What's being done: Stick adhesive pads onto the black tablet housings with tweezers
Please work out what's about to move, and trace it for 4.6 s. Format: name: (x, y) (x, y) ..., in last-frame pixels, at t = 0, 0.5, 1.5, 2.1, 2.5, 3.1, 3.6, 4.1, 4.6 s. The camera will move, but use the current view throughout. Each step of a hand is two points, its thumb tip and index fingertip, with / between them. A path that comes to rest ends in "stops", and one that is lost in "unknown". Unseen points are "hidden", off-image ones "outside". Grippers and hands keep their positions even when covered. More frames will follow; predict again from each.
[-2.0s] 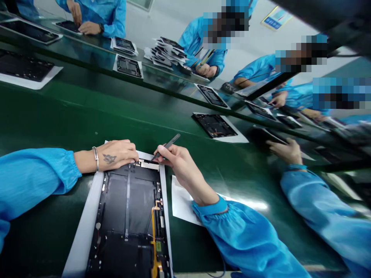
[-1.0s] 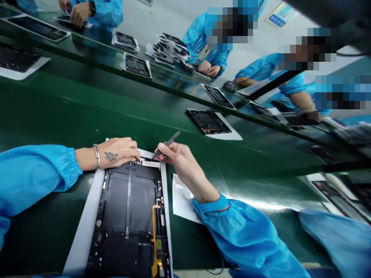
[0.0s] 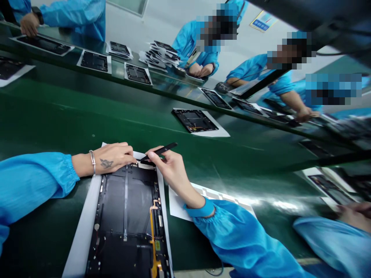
black tweezers: (159, 152) (155, 159) (174, 154) (175, 155) (173, 155) (144, 159) (136, 164) (163, 162) (149, 178)
left hand: (130, 162)/(135, 164) (130, 162)/(134, 164) (130, 163)/(138, 165) (129, 163)/(138, 166) (128, 163)/(137, 165) (121, 159)/(134, 164) (122, 160)/(133, 166) (127, 160)/(134, 165) (125, 161)/(131, 167)
right hand: (148, 151)/(147, 157) (143, 159)/(140, 164) (163, 153)/(161, 160) (163, 154)/(162, 160) (164, 153)/(162, 159) (145, 160)/(142, 164) (143, 164)/(137, 167) (157, 162)/(155, 167) (154, 176)/(141, 170)

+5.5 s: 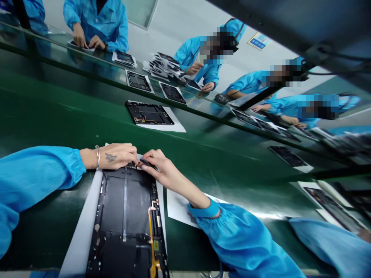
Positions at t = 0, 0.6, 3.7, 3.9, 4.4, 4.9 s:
black tweezers: (148, 164) (206, 157) (201, 173) (199, 172) (200, 170) (202, 171)
black tablet housing on white paper: (128, 219) (120, 149) (28, 73) stops
black tablet housing on white paper: (150, 114) (150, 114) (124, 219) (128, 220) stops
left hand: (130, 161)/(135, 168) (99, 109)/(95, 110) (101, 256)/(130, 231) (163, 205)/(174, 194) (170, 193)/(174, 188) (169, 192)/(175, 188)
right hand: (141, 166)/(137, 169) (195, 157)/(187, 158) (201, 168)/(192, 170) (196, 170)/(189, 172) (193, 168)/(189, 172) (195, 167)/(192, 173)

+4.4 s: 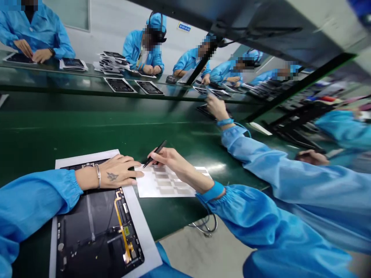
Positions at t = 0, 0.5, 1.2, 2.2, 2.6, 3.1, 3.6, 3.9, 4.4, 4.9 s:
black tweezers: (155, 154) (154, 154) (120, 147) (111, 151) (111, 150) (111, 149) (110, 149) (112, 150) (111, 155) (110, 160)
small silver adhesive pad: hidden hidden (117, 165) (112, 170) (112, 170) (112, 170) (112, 169) (111, 170) (109, 170) (107, 170)
left hand: (138, 183)/(142, 177) (138, 182)/(143, 176) (94, 165)/(97, 166) (93, 170)/(100, 173) (94, 170)/(100, 173) (95, 169)/(101, 173) (92, 170)/(102, 173) (89, 170)/(101, 172) stops
right hand: (148, 154)/(150, 158) (147, 153)/(150, 159) (114, 144)/(119, 152) (103, 150)/(116, 159) (103, 150)/(116, 159) (102, 151)/(115, 159) (102, 150)/(114, 159) (103, 152)/(112, 158) (102, 158)/(104, 164) (102, 162)/(101, 167)

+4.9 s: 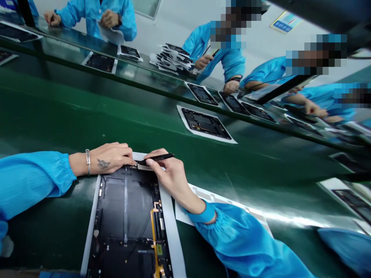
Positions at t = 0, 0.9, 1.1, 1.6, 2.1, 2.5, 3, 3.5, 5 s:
black tweezers: (155, 159) (175, 155) (175, 156) (173, 156) (182, 148) (144, 163) (138, 164) (137, 166) (146, 161)
left hand: (126, 162)/(133, 167) (131, 164)/(137, 166) (130, 163)/(137, 166) (129, 163)/(138, 166) (134, 165)/(147, 166) (126, 157)/(135, 165) (127, 155)/(140, 153) (129, 156)/(141, 151) (129, 155)/(133, 157)
right hand: (147, 159)/(142, 163) (167, 153)/(163, 159) (167, 153)/(163, 159) (165, 154)/(161, 160) (176, 145)/(169, 149) (145, 164)/(139, 168) (142, 165)/(136, 166) (149, 164)/(143, 167) (141, 163)/(136, 165)

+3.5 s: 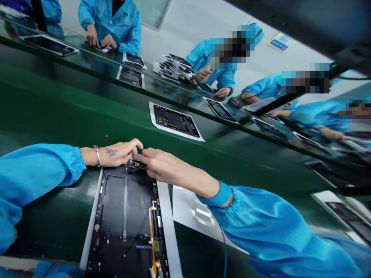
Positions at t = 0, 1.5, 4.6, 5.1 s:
black tweezers: (138, 167) (147, 162) (301, 197) (239, 206)
black tablet housing on white paper: (128, 220) (128, 221) (31, 67) (31, 67)
black tablet housing on white paper: (176, 121) (176, 121) (138, 145) (126, 219)
left hand: (131, 157)/(142, 152) (130, 156)/(134, 158) (147, 175)/(137, 156) (171, 262)/(186, 237)
right hand: (149, 165)/(143, 168) (141, 164)/(137, 166) (297, 188)/(266, 180) (232, 207)/(219, 201)

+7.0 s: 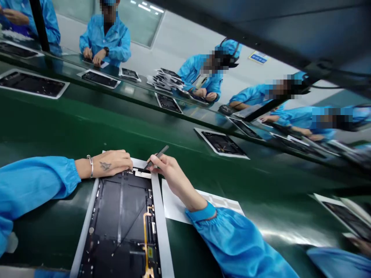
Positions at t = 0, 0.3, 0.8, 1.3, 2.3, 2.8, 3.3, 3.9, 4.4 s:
black tweezers: (156, 158) (155, 158) (154, 158) (153, 158) (155, 157) (152, 163) (152, 166) (167, 167) (173, 161)
left hand: (130, 168)/(130, 173) (131, 169)/(132, 174) (131, 170)/(132, 174) (131, 170)/(133, 174) (130, 169)/(135, 174) (129, 169)/(134, 173) (128, 169)/(132, 174) (126, 172)/(136, 176) (134, 173)/(148, 175)
right hand: (150, 154)/(150, 164) (148, 154)/(153, 168) (147, 154)/(153, 168) (147, 154)/(153, 168) (146, 155)/(149, 166) (144, 162)/(141, 169) (143, 165)/(139, 171) (158, 165)/(156, 172) (167, 158)/(162, 163)

